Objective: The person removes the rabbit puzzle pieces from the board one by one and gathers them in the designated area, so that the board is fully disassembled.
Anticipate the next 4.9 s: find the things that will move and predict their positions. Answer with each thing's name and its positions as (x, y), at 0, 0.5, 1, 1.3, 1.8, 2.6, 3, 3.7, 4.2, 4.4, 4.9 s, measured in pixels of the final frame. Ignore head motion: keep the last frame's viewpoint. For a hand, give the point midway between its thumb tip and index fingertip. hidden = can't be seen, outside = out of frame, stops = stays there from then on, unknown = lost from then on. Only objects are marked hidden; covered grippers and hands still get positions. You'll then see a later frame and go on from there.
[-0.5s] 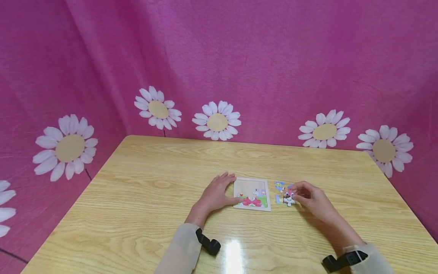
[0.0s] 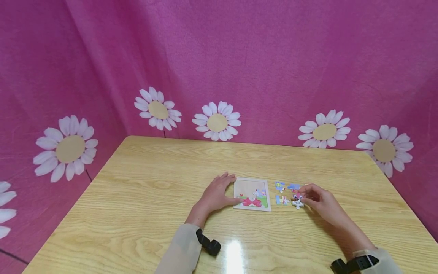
pale blue edge puzzle piece: (261, 193) (261, 193) (261, 193) (261, 193) (261, 193) (261, 193) (260, 194) (261, 192) (261, 191) (264, 191) (275, 193)
right hand: (298, 192) (299, 192) (299, 193) (298, 193) (284, 192) (259, 189) (259, 189) (262, 186) (264, 185) (267, 184) (276, 185)

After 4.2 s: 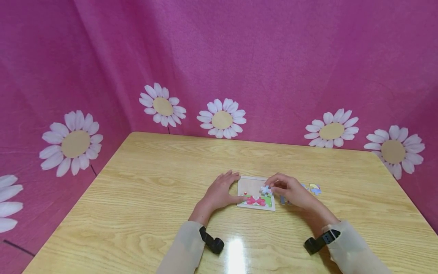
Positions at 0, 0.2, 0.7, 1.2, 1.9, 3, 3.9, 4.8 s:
pale blue edge puzzle piece: (266, 190) (269, 190) (280, 192) (291, 195) (310, 201) (320, 202) stops
right hand: (269, 184) (271, 184) (281, 185) (292, 187) (310, 192) (318, 193) (313, 193) (278, 190)

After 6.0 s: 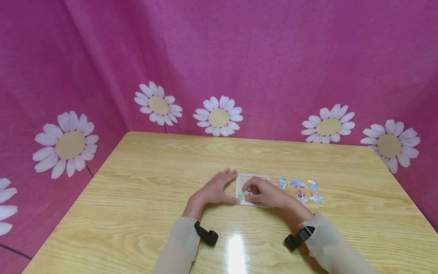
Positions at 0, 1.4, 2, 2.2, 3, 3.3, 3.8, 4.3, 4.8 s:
green corner puzzle piece with red flower: (244, 196) (245, 196) (261, 198) (266, 201) (284, 211) stops
right hand: (246, 192) (248, 190) (263, 193) (268, 196) (285, 205) (286, 206) (286, 204) (278, 201) (259, 193)

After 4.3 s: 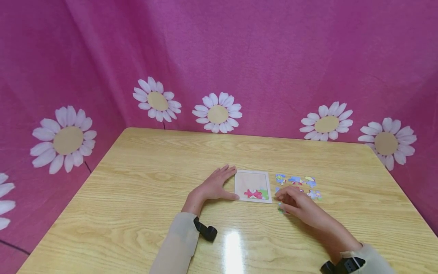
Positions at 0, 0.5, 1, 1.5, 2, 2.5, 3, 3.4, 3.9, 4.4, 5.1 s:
red dress puzzle piece: (253, 194) (253, 194) (251, 194) (251, 193) (251, 194) (252, 194) (258, 194) (268, 196) (283, 201) (296, 206) (302, 207)
right hand: (276, 198) (257, 189) (252, 189) (253, 190) (253, 190) (253, 189) (260, 190) (270, 192) (284, 195) (297, 200) (302, 202)

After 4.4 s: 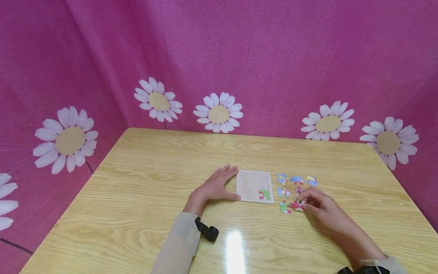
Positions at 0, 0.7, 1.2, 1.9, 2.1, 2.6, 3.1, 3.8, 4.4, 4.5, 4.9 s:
green corner puzzle piece with pink patch: (265, 195) (265, 195) (265, 195) (265, 195) (265, 195) (265, 194) (265, 193) (265, 194) (280, 197) (282, 197) (295, 200)
right hand: (298, 199) (303, 202) (302, 202) (283, 195) (273, 193) (265, 191) (266, 189) (268, 186) (283, 189) (286, 190) (298, 192)

